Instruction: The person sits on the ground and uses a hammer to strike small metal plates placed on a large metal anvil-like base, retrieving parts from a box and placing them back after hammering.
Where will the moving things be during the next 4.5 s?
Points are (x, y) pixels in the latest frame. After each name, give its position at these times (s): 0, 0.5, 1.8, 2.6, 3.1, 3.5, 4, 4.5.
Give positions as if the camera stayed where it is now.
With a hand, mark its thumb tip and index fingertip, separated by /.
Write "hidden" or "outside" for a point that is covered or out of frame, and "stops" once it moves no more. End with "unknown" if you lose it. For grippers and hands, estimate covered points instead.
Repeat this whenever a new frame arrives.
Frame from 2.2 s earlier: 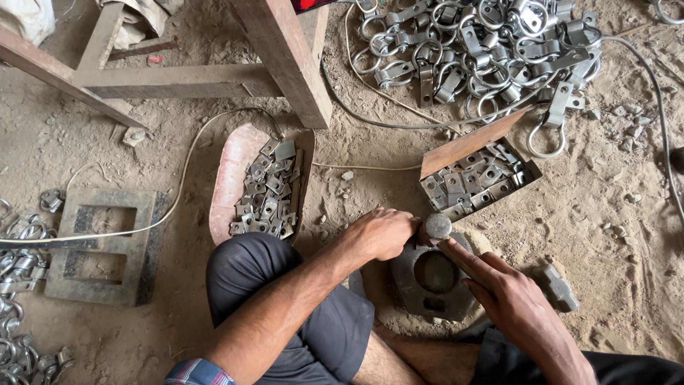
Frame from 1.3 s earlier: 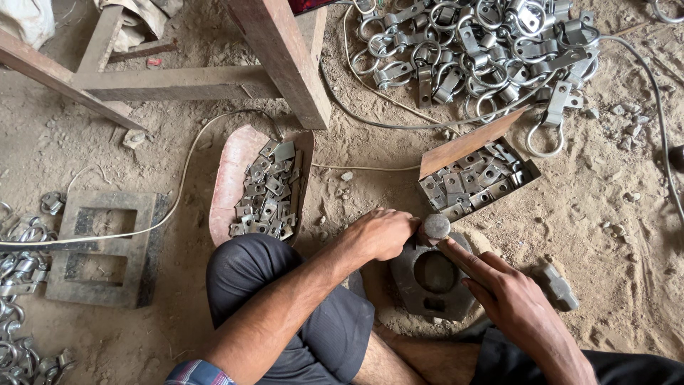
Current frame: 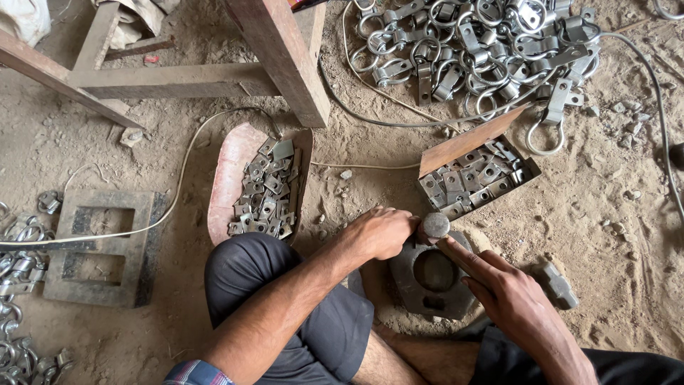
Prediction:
round-faced hammer with wooden handle: (435, 228) (435, 228) (435, 228) (436, 229) (436, 230) (435, 231) (431, 228) (466, 218)
left hand: (393, 233)/(405, 227) (392, 235)/(401, 229) (391, 234)/(402, 228) (392, 234)/(402, 229) (394, 234)/(405, 228) (394, 236)/(409, 228) (392, 239)/(405, 234) (381, 212)/(381, 218)

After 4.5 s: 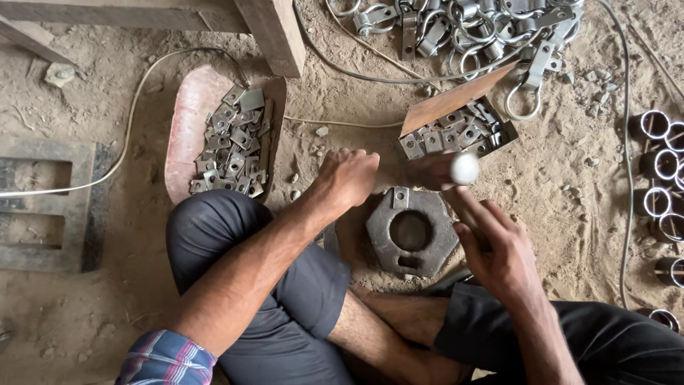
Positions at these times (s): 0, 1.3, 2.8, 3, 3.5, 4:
round-faced hammer with wooden handle: (453, 172) (443, 175) (415, 188) (417, 189) (418, 187) (425, 183)
left hand: (361, 168)/(360, 174) (357, 154)/(370, 149) (374, 190)/(396, 181) (374, 191)/(397, 181) (373, 188)/(393, 179) (361, 170)/(369, 162)
right hand: (456, 228)/(456, 192) (451, 227)/(445, 189) (450, 238)/(427, 193) (446, 241)/(426, 195) (450, 238)/(429, 194) (445, 232)/(434, 195)

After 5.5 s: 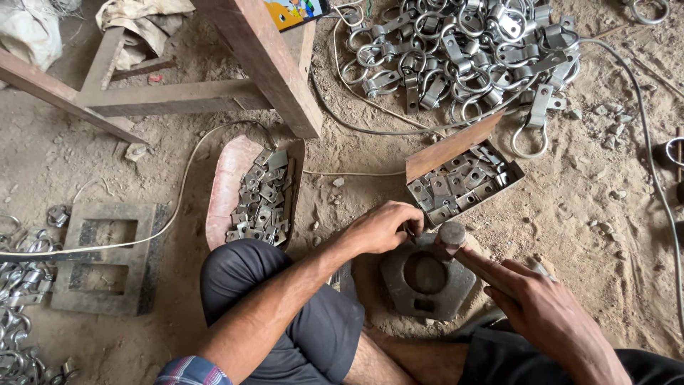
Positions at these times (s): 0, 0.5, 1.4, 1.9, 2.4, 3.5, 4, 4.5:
round-faced hammer with wooden handle: (451, 238) (456, 238) (456, 236) (457, 233) (461, 217) (435, 223) (430, 230) (428, 230)
left hand: (405, 239)/(414, 232) (404, 239)/(421, 228) (421, 252)/(411, 224) (417, 257)/(416, 221) (390, 214)/(387, 212) (418, 248)/(416, 223) (421, 249)/(421, 216) (417, 250)/(423, 215)
right hand: (478, 289)/(458, 242) (491, 289)/(472, 249) (490, 286)/(473, 249) (486, 282)/(467, 241) (467, 266)/(460, 227) (467, 274)/(446, 229) (463, 275)/(440, 234) (461, 278)/(440, 237)

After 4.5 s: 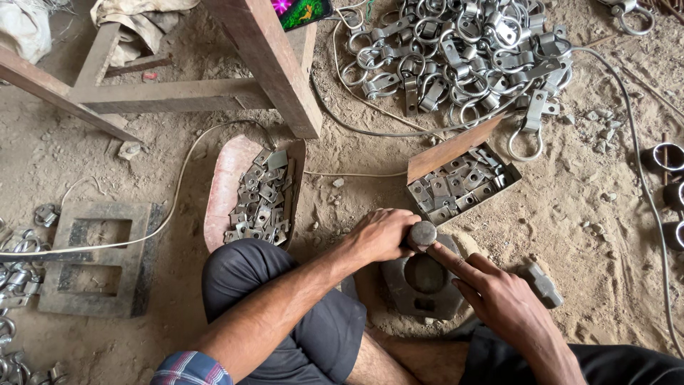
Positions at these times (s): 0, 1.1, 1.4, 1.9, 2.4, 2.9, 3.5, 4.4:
left hand: (410, 255)/(416, 221) (401, 249)/(418, 223) (401, 250)/(420, 225) (403, 248)/(419, 227) (406, 250)/(419, 229) (403, 249)/(421, 227) (387, 220)/(399, 217) (418, 257)/(418, 225)

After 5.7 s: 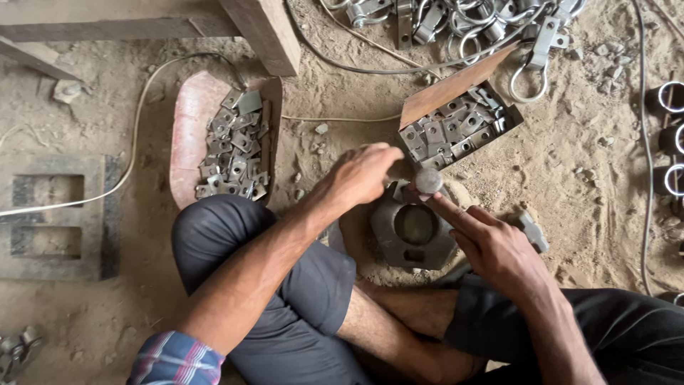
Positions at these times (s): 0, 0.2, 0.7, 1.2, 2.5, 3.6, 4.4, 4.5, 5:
round-faced hammer with wooden handle: (427, 185) (429, 183) (444, 189) (450, 184) (415, 184) (413, 187) (421, 185) (417, 183) (425, 191)
small metal plate with hole: (401, 191) (402, 189) (417, 179) (415, 184) hidden hidden (402, 191) (402, 191) hidden
left hand: (378, 175)/(393, 159) (400, 203)/(404, 178) (409, 198)/(411, 169) (400, 201)/(407, 172) (383, 185)/(402, 176) (392, 188)/(405, 179) (382, 160)/(385, 158) (385, 172)/(398, 160) (407, 203)/(409, 180)
right hand: (452, 232)/(436, 194) (453, 233)/(439, 193) (468, 238)/(452, 193) (478, 233)/(461, 187) (441, 230)/(423, 189) (444, 238)/(423, 191) (449, 232)/(436, 195) (449, 231)/(433, 192) (459, 240)/(437, 193)

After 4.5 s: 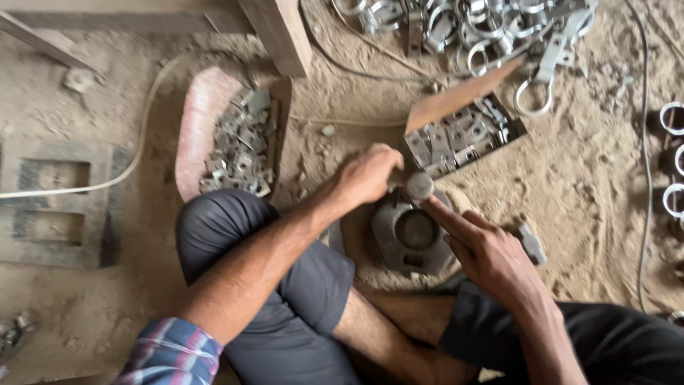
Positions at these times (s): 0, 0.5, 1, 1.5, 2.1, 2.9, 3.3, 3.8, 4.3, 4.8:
round-faced hammer with wooden handle: (419, 189) (427, 198) (422, 193) (410, 193) (404, 207) (405, 221) (397, 218) (408, 227) (405, 224) (417, 216)
small metal plate with hole: (401, 197) hidden hidden hidden hidden (409, 183) (466, 125) (502, 113) hidden hidden
left hand: (387, 178)/(400, 167) (408, 210)/(411, 187) (406, 204)/(420, 181) (381, 150)/(397, 143) (401, 189)/(403, 178) (405, 175)/(409, 167) (456, 135)/(470, 121) (493, 117)/(497, 105) (386, 134)/(395, 128) (266, 161)/(252, 121)
right hand: (448, 239)/(434, 199) (458, 247)/(438, 200) (454, 243)/(434, 198) (439, 239)/(423, 202) (442, 253)/(420, 215) (441, 265)/(413, 224) (437, 255)/(408, 216) (449, 258)/(415, 219) (451, 266)/(418, 226) (444, 262)/(422, 221)

